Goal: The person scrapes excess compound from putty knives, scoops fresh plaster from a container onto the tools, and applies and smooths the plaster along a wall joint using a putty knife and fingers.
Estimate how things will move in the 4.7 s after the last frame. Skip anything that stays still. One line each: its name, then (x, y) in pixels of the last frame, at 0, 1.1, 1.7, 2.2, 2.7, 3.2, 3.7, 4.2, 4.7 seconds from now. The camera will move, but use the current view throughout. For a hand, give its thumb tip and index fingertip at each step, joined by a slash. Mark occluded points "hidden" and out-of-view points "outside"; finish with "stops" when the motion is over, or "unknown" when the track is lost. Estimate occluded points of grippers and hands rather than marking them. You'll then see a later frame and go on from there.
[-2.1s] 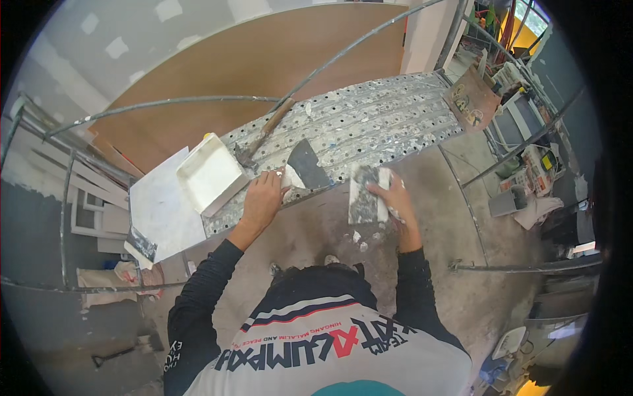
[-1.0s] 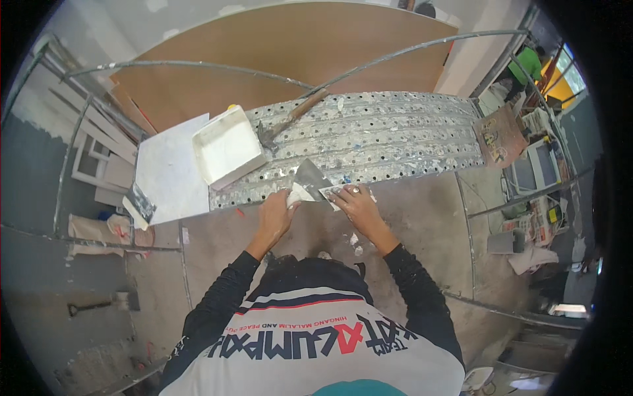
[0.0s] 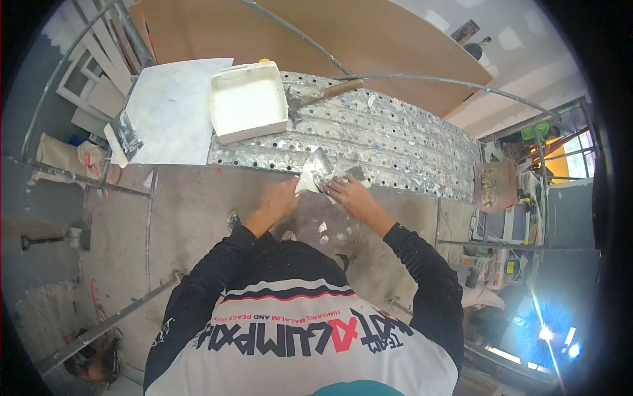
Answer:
putty knife with white handle: (312, 172) (312, 171) (274, 191) (170, 136) (172, 118) stops
small rectangular plaster-stained scraper: (345, 178) (345, 176) (366, 145) (353, 191) (319, 208) (327, 223) (363, 244) (343, 215) (316, 207)
wide taping blade with cream grip: (123, 139) (123, 139) (123, 139) (123, 139) (134, 140) (129, 134) (230, 155) (315, 156) (309, 152)
left hand: (304, 190)/(294, 180) (302, 188)/(296, 175) (264, 206)/(256, 193) (170, 153)/(160, 146) (129, 139)/(116, 138) (120, 127)/(118, 130) (199, 142)/(205, 144) (303, 154)/(301, 142) (300, 150)/(299, 141)
right hand: (336, 192)/(323, 179) (337, 192)/(326, 178) (359, 148)/(355, 134) (355, 187)/(366, 184) (318, 199)/(326, 192) (331, 227)/(340, 224) (368, 244)/(372, 242) (343, 225)/(350, 215) (303, 201)/(311, 188)

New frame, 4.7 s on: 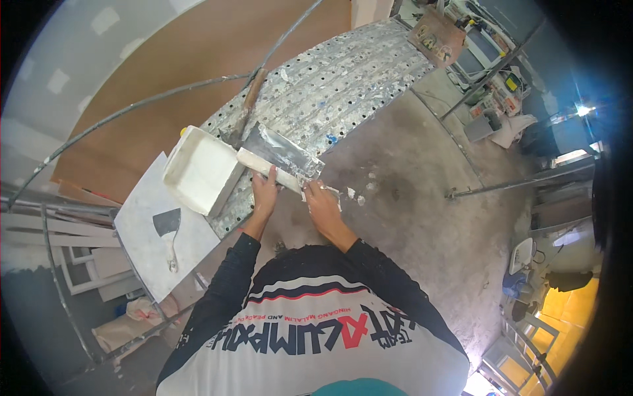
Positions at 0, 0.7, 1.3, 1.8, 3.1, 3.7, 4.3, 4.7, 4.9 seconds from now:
small rectangular plaster-stained scraper: (324, 192) (328, 190) (312, 165) (315, 162) (310, 202) (315, 194) (310, 196) (309, 178) (313, 195)
wide taping blade with cream grip: (280, 159) (283, 160) (273, 156) (282, 161) (272, 154) (273, 154) (274, 154) (273, 148) (279, 153)
left hand: (273, 164)/(266, 158) (278, 164)/(274, 164) (280, 161)/(274, 158) (280, 159)/(276, 159) (270, 141)/(253, 127) (270, 139)/(253, 125) (272, 142)/(254, 126) (271, 140)/(254, 125) (275, 141)/(259, 125)
right hand: (312, 197)/(307, 182) (316, 194)/(310, 180) (301, 173)/(295, 161) (315, 174)/(303, 161) (296, 193)/(296, 186) (306, 193)/(301, 179) (299, 199)/(295, 189) (295, 179)/(292, 170) (303, 197)/(298, 186)

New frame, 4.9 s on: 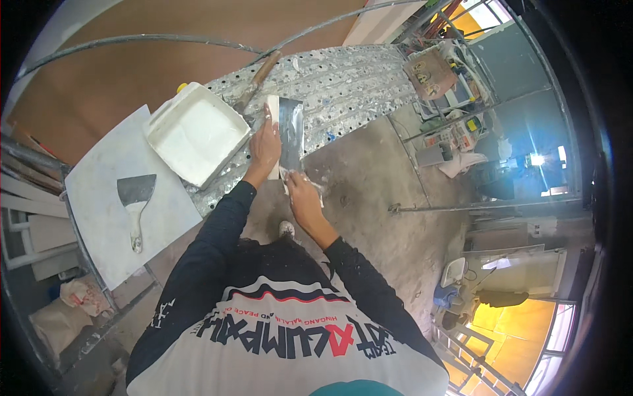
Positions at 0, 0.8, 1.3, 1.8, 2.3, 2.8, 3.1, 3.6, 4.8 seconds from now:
small rectangular plaster-stained scraper: (305, 184) (295, 187) (312, 161) (298, 181) (313, 158) (308, 158) (316, 153) (306, 163) (324, 146)
wide taping blade with cream grip: (287, 136) (296, 140) (295, 144) (293, 156) stops
left hand: (276, 123)/(264, 103) (294, 127)/(291, 106) (292, 123)/(291, 103) (292, 138)/(295, 118) (291, 139)/(294, 120) (288, 138)/(290, 119) (290, 139)/(290, 124) (291, 139)/(292, 118) (291, 140)/(294, 118)
right hand: (294, 185)/(291, 173) (287, 188)/(287, 177) (301, 156)/(301, 148) (297, 181)/(296, 173) (305, 169)/(306, 161) (307, 158)/(308, 151) (315, 156)/(314, 149) (310, 167)/(309, 159) (322, 155)/(323, 147)

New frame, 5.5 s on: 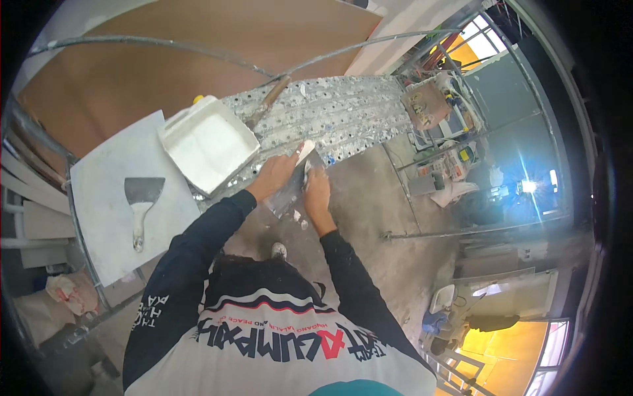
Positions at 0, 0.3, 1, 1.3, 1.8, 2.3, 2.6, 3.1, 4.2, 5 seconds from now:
small rectangular plaster-stained scraper: (310, 172) (313, 176) (330, 170) (324, 171) (324, 170) (299, 198) (313, 182) (290, 212) (357, 194) (319, 205)
wide taping blade with cream grip: (293, 179) (294, 179) (296, 179) (295, 180) (294, 179) (295, 179) (296, 179) (297, 176) (297, 178) (288, 167)
left hand: (295, 161)/(301, 141) (296, 160)/(300, 141) (294, 161)/(300, 141) (295, 160)/(301, 141) (290, 161)/(300, 142) (292, 162)/(299, 143) (294, 161)/(300, 142) (294, 162)/(300, 143) (302, 165)/(292, 142) (277, 172)/(292, 161)
right hand: (308, 184)/(308, 176) (312, 187)/(313, 178) (323, 179)/(326, 172) (317, 181)/(323, 169) (321, 179)/(323, 168) (303, 205)/(302, 196) (310, 193)/(309, 185) (289, 213)/(289, 205) (354, 198)/(362, 189) (328, 217)/(328, 202)

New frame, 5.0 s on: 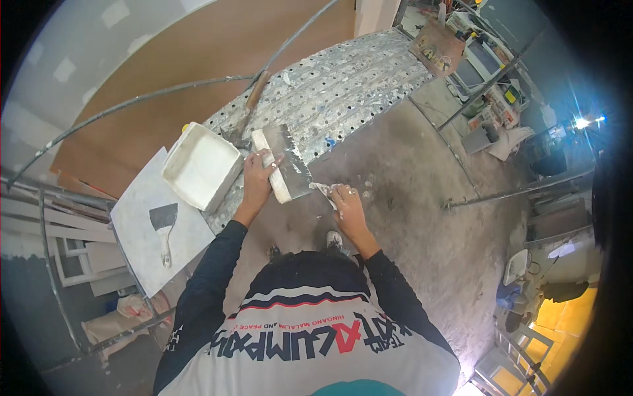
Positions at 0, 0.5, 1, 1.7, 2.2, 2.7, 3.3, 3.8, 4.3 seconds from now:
small rectangular plaster-stained scraper: (325, 194) (321, 203) (314, 187) (305, 187) (301, 170) (339, 127) (348, 161) (366, 132) (347, 102)
wide taping blade with cream grip: (282, 163) (281, 166) (280, 167) (284, 183) (286, 184) (277, 195) (256, 243) (252, 331) (283, 354)
left hand: (274, 171)/(283, 156) (269, 174)/(273, 152) (270, 175)/(274, 153) (269, 192)/(277, 172) (271, 193)/(276, 172) (260, 204)/(263, 182) (254, 248)/(238, 233) (259, 330)/(253, 331) (288, 347)/(287, 351)
right hand: (340, 205)/(334, 189) (314, 210)/(313, 199) (310, 190)/(306, 183) (309, 190)/(306, 181) (299, 167)/(298, 162) (339, 120)/(354, 111) (345, 153)/(354, 148) (363, 124)/(372, 118) (350, 200)/(349, 195)

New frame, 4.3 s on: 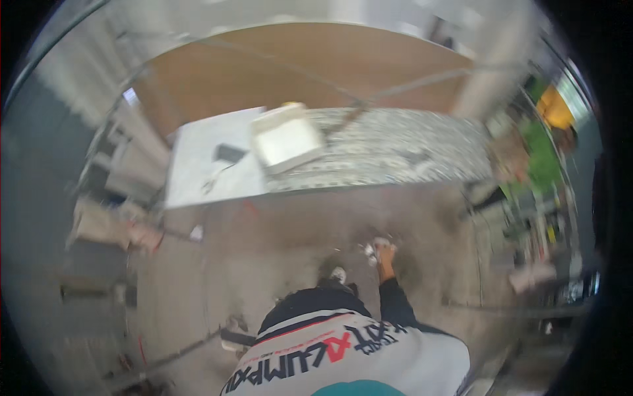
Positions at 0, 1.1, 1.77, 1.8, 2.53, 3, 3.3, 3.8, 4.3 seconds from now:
putty knife with white handle: (224, 161) (217, 166) (286, 114) (285, 120) (288, 130) (288, 138) (303, 128) (311, 107) (283, 113)
wide taping blade with cream grip: (235, 339) hidden (216, 230) (223, 224) (244, 211) (239, 205) (238, 195) (241, 158) (268, 131)
left hand: (245, 336)/(241, 339) (255, 353)/(257, 358) (201, 234)/(208, 233) (206, 226)/(213, 225) (226, 206)/(235, 209) (225, 201)/(233, 208) (224, 190)/(231, 191) (224, 152)/(232, 154) (250, 126)/(260, 130)
right hand: (377, 241)/(379, 237) (222, 184)/(226, 170) (314, 122)/(301, 109) (313, 122)/(299, 115) (302, 122)/(302, 122) (315, 135)/(314, 134) (323, 132)/(319, 128) (326, 123)/(325, 113) (308, 127)/(298, 113)

